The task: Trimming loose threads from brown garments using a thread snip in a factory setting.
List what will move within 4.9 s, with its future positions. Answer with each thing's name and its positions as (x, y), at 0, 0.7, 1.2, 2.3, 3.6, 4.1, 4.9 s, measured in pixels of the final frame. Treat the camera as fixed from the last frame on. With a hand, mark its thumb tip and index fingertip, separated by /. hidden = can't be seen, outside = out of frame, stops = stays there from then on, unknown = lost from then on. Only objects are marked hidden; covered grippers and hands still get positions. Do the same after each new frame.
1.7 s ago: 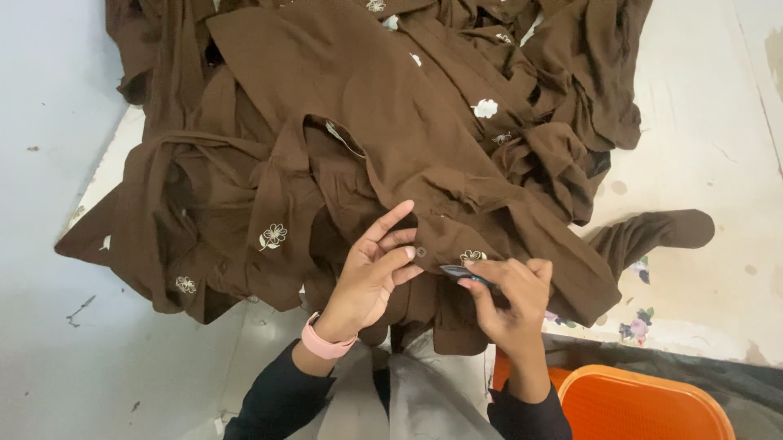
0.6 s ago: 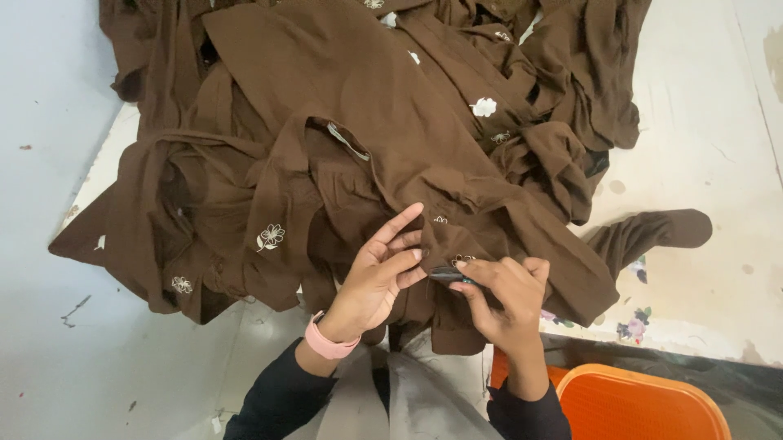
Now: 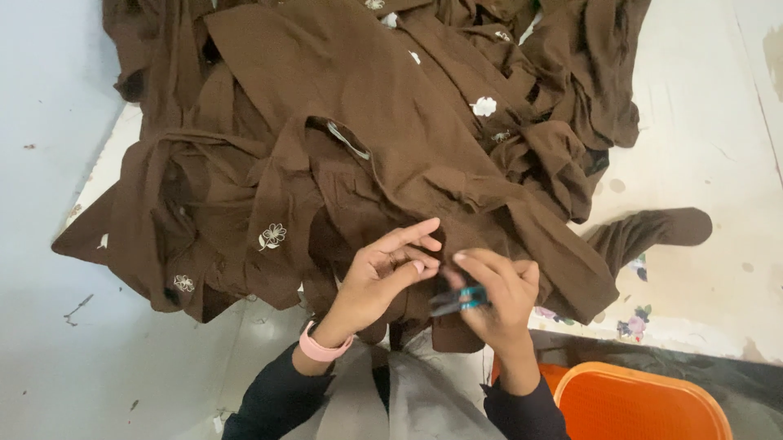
black and teal thread snip: (461, 301) (495, 272) (482, 271) (454, 284) (488, 293) (616, 311) (513, 296)
left hand: (422, 265)/(431, 220) (447, 270)/(452, 255) (449, 277)/(452, 263) (447, 290)/(442, 227) (446, 274)/(420, 203) (437, 267)/(421, 249) (433, 270)/(398, 271)
right hand: (451, 278)/(458, 261) (475, 271)/(496, 257) (474, 270)/(481, 265) (472, 281)/(479, 277) (483, 287)/(487, 285) (576, 300)/(578, 291) (479, 266)/(487, 253)

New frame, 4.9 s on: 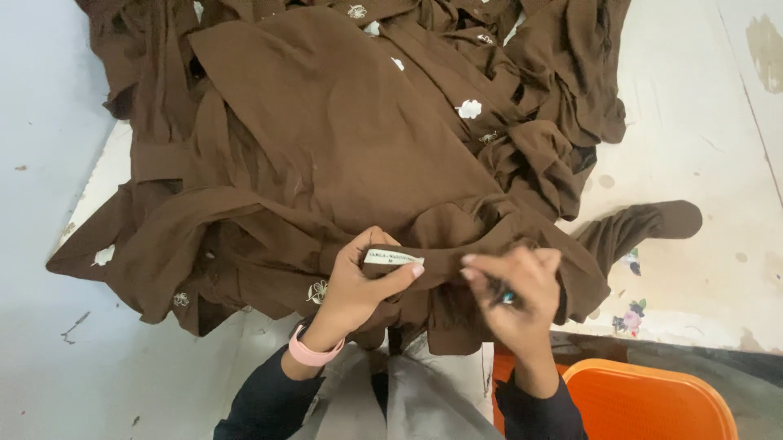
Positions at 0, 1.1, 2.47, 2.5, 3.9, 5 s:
black and teal thread snip: (502, 295) (467, 283) (510, 285) (507, 285) (440, 299) (441, 289)
left hand: (421, 272)/(387, 275) (424, 277)/(386, 276) (401, 287)/(405, 287) (400, 283)/(406, 286) (426, 295)/(398, 276) (415, 290)/(397, 262)
right hand: (467, 266)/(475, 253) (456, 286)/(461, 279) (465, 273)/(470, 274) (463, 273)/(467, 275) (447, 275)/(437, 277) (431, 291)/(433, 283)

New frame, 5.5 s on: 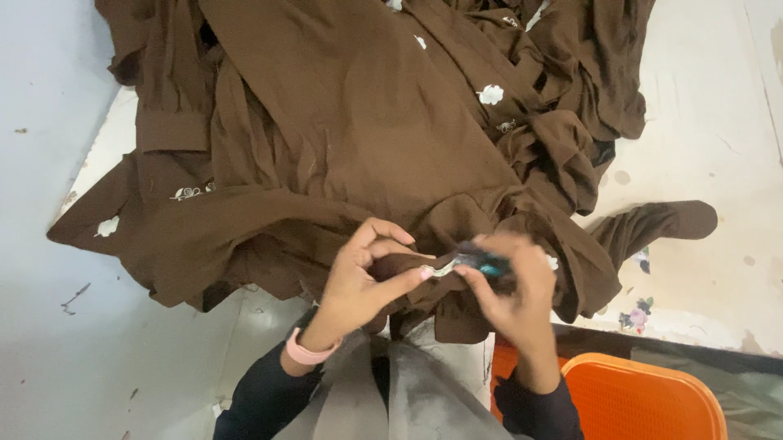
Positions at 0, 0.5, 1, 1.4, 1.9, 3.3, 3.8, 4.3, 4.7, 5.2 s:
black and teal thread snip: (482, 262) (749, 275) (636, 252) (568, 238) (442, 260) (446, 286) (427, 269) (487, 276) (469, 272) (430, 261)
brown shirt with white embroidered flowers: (384, 189) (402, 201) (403, 212) (393, 204) stops
left hand: (425, 275)/(410, 243) (348, 268)/(368, 255) (243, 208)/(239, 175) (362, 236)/(359, 215) (381, 254)/(394, 238) (385, 257)/(359, 279) (386, 263)/(370, 287) (399, 273)/(401, 263) (378, 247)/(397, 254) (383, 248)/(403, 254)
right hand: (457, 267)/(474, 244) (719, 265)/(742, 233) (759, 212)/outside (539, 235)/(554, 214) (417, 263)/(437, 247) (431, 270)/(424, 258) (417, 265)/(424, 261) (451, 279)/(453, 278) (441, 286)/(452, 262) (417, 264)/(422, 254)

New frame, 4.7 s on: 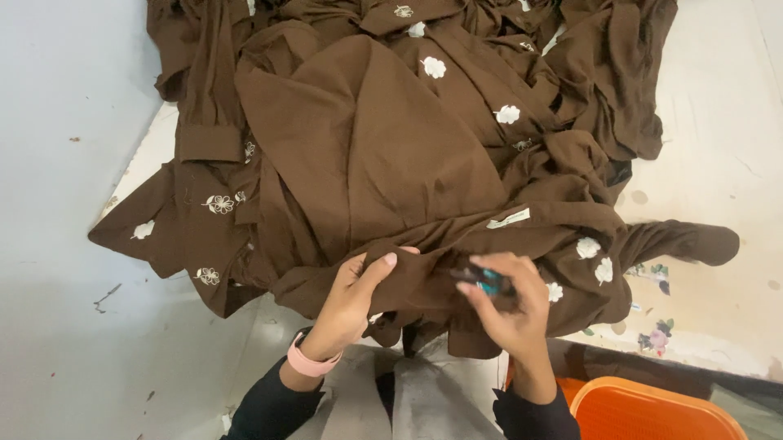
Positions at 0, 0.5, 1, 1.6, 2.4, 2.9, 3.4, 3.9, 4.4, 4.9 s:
black and teal thread snip: (485, 281) (447, 269) (452, 271) (460, 283) (543, 219) (679, 197) outside (607, 245) (611, 247) (610, 233)
brown shirt with white embroidered flowers: (418, 214) (418, 213) (420, 212) (421, 211) (417, 215) (428, 212) (439, 209) (440, 238) (443, 237) (446, 240)
left hand: (397, 254)/(415, 261) (402, 254)/(421, 261) (401, 254)/(419, 264) (395, 280)/(418, 291) (289, 253)/(315, 215) unknown
right hand: (457, 294)/(468, 271) (434, 271)/(439, 262) (434, 269)/(437, 258) (443, 283)/(444, 271) (537, 224)/(503, 200) unknown

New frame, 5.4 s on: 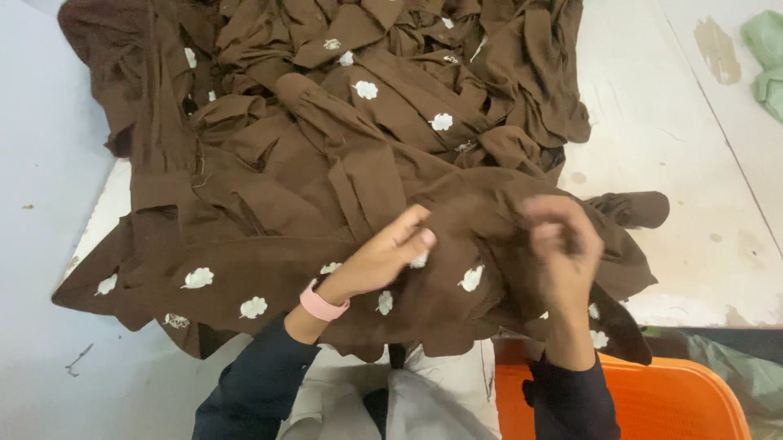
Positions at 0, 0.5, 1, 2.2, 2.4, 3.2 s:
black and teal thread snip: (601, 197) (689, 190) (670, 181) (370, 254) stops
brown shirt with white embroidered flowers: (391, 232) (423, 217) (399, 228) (405, 219) stops
left hand: (427, 239)/(434, 219) (305, 224)/(283, 222) (201, 225)/(196, 224) (342, 266)/(329, 222) (346, 266)/(332, 218) (358, 271)/(345, 225)
right hand: (532, 229)/(532, 214) (635, 174)/(654, 168) (634, 169)/(649, 166) (373, 259)/(371, 242) (380, 256)/(377, 248) (388, 257)/(383, 249)

